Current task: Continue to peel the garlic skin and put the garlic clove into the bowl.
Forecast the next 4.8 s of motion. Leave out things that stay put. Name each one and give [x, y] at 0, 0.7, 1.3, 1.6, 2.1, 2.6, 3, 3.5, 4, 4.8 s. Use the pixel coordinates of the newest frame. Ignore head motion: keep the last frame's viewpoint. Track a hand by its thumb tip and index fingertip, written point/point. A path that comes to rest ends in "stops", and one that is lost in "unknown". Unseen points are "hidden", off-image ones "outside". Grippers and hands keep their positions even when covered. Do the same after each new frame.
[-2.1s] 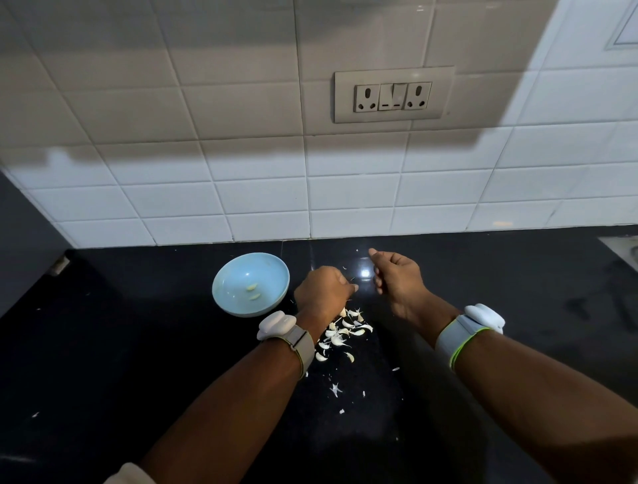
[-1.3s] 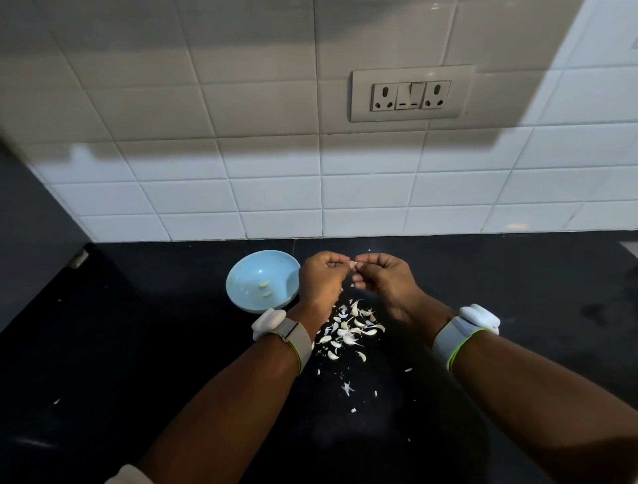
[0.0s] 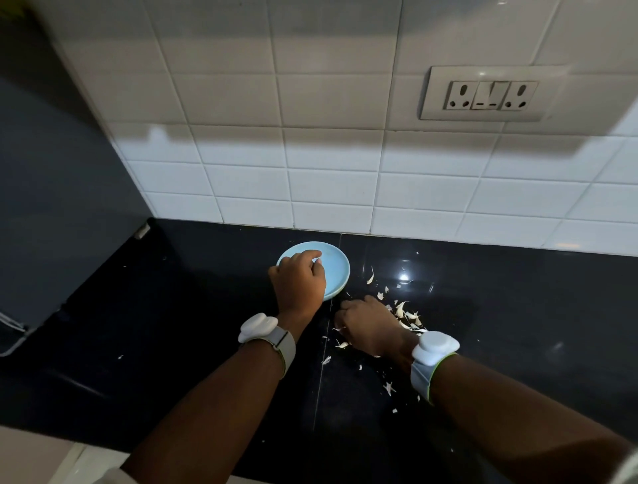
small slender garlic clove: [315, 260] [302, 285] stops
curved pale garlic clove: [371, 278] [371, 278] [371, 278] [371, 278] [371, 278] [391, 277] [408, 275] [408, 272] [410, 266] [419, 265]
left hand: [314, 261]/[318, 254] [393, 284]/[398, 284] [404, 311]/[402, 309] [403, 308]/[402, 311] [402, 302]/[400, 306] [407, 284]/[393, 275] [408, 274]/[410, 283] [407, 272]/[409, 275] [407, 266]/[409, 271] [407, 273]/[403, 279]
right hand: [341, 325]/[340, 322] [406, 287]/[405, 292] [429, 312]/[430, 309] [432, 315]/[431, 316] [428, 309]/[427, 313] [422, 300]/[418, 303] [413, 279]/[408, 278] [413, 277]/[406, 274] [413, 272]/[409, 267] [425, 269]/[419, 266]

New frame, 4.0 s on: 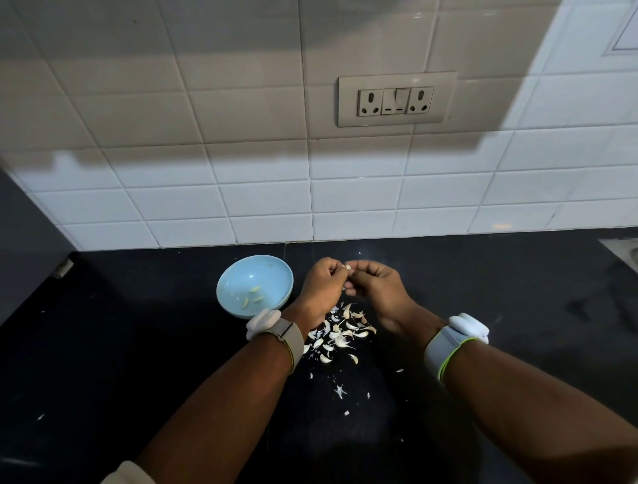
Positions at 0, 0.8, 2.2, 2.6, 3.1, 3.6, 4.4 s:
curved pale garlic clove: [348, 267] [356, 266] [350, 264] [349, 266] [359, 259] [356, 269] [349, 266]
left hand: [343, 268]/[346, 273] [346, 275]/[342, 282] [348, 264]/[351, 268] [344, 268]/[347, 269] [344, 276]/[337, 294] [357, 269]/[354, 272] [341, 256]/[350, 266]
right hand: [349, 274]/[344, 269] [360, 269]/[355, 267] [355, 268]/[352, 267] [352, 270]/[347, 267] [363, 263]/[355, 257] [362, 269]/[356, 270] [353, 266]/[347, 257]

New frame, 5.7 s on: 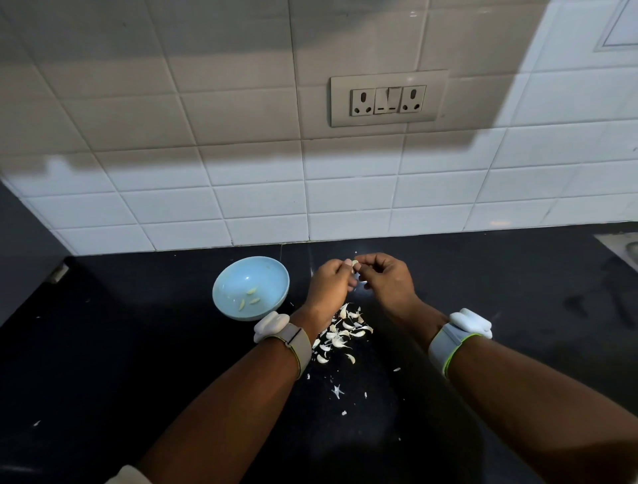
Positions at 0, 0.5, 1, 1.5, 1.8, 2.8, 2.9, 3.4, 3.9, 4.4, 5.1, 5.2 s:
curved pale garlic clove: [351, 262] [348, 257] [346, 254] [348, 258] [338, 253] [342, 260] [341, 259] [344, 258] [351, 259] [357, 256] stops
left hand: [345, 264]/[354, 275] [342, 257]/[352, 269] [338, 254]/[347, 266] [341, 261]/[347, 274] [332, 262]/[339, 267] [341, 261]/[344, 277] [340, 259]/[339, 275] [341, 258]/[337, 272] [330, 262]/[328, 275] [351, 283]/[345, 288] [348, 260]/[352, 256] [353, 264]/[355, 258]
right hand: [359, 266]/[356, 261] [356, 253]/[348, 267] [351, 257]/[343, 266] [351, 264]/[350, 274] [350, 284]/[352, 293] [349, 259]/[345, 262] [349, 259]/[344, 261] [349, 258]/[345, 261] [351, 258]/[348, 264] [361, 258]/[357, 254] [359, 255]/[356, 262] [359, 253]/[357, 261]

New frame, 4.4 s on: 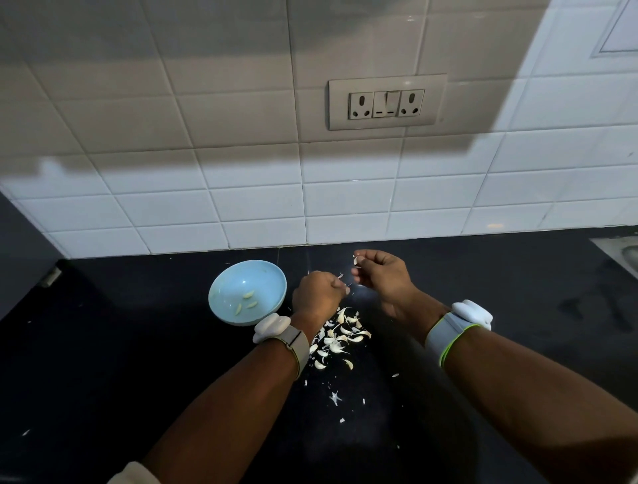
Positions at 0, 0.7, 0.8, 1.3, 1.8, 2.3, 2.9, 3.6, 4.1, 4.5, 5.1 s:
curved pale garlic clove: [355, 260] [354, 266] [355, 265] [350, 265] [345, 268] [338, 273] [330, 271] [295, 270] [266, 274] [292, 266] [318, 265]
left hand: [349, 288]/[343, 293] [346, 265]/[350, 260] [350, 268]/[352, 263] [348, 263]/[346, 266] [342, 265]/[344, 265] [339, 275]/[335, 274] [328, 273]/[328, 274] [290, 273]/[292, 274] [261, 272]/[261, 270] [290, 264]/[288, 275] [312, 265]/[317, 265]
right hand: [359, 262]/[355, 259] [357, 259]/[354, 267] [357, 258]/[355, 265] [354, 263]/[348, 262] [349, 266]/[346, 265] [344, 272]/[340, 269] [334, 272]/[332, 268] [299, 269]/[295, 271] [272, 275]/[269, 282] [295, 274]/[292, 274] [331, 260]/[337, 268]

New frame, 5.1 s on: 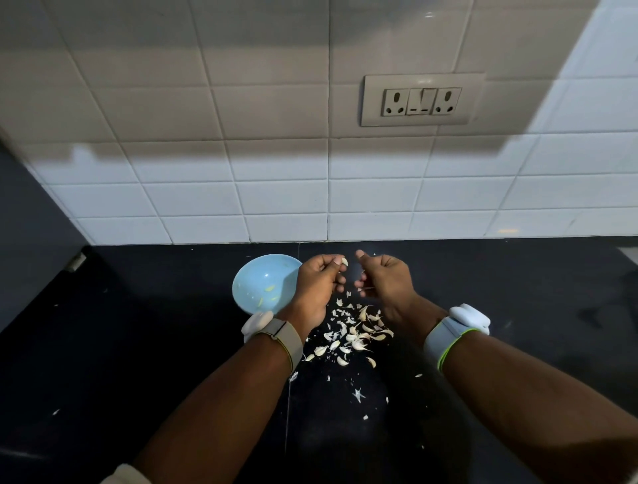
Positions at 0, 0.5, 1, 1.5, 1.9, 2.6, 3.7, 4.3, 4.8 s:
curved pale garlic clove: [344, 261] [346, 262] [353, 260] [355, 260] [348, 258] [350, 258] [343, 265] [354, 272] [351, 275]
left hand: [338, 261]/[343, 262] [344, 265]/[348, 261] [349, 262]/[354, 258] [350, 261]/[355, 255] [347, 258]/[351, 255] [348, 258]/[352, 257] [344, 265]/[346, 264] [354, 269]/[353, 277] [347, 276]/[351, 283]
right hand: [358, 257]/[364, 265] [353, 263]/[348, 266] [360, 260]/[352, 266] [360, 263]/[351, 267] [353, 261]/[353, 258] [352, 264]/[354, 261] [359, 263]/[359, 262] [361, 267]/[356, 272] [357, 274]/[356, 274]

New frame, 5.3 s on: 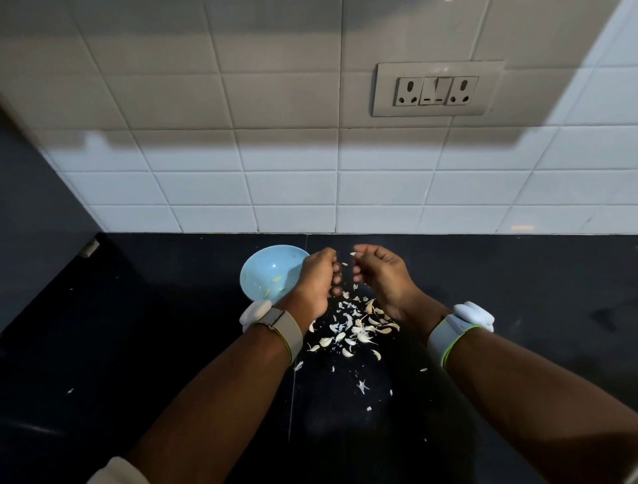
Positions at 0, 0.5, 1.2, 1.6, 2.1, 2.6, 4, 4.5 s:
white pointed garlic clove: hidden hidden hidden [355, 285] [346, 277] [385, 277] [358, 287] [363, 280]
left hand: [330, 256]/[333, 260] [272, 241]/[281, 262] [356, 288]/[360, 295] [350, 284]/[350, 282] [332, 285]/[337, 282] [378, 277]/[381, 282] [359, 289]/[352, 299] [368, 276]/[366, 285]
right hand: [355, 261]/[352, 258] [302, 278]/[299, 277] [391, 286]/[383, 285] [373, 311]/[363, 304] [376, 306]/[371, 283] [387, 281]/[381, 282] [396, 299]/[395, 302] [388, 281]/[387, 292]

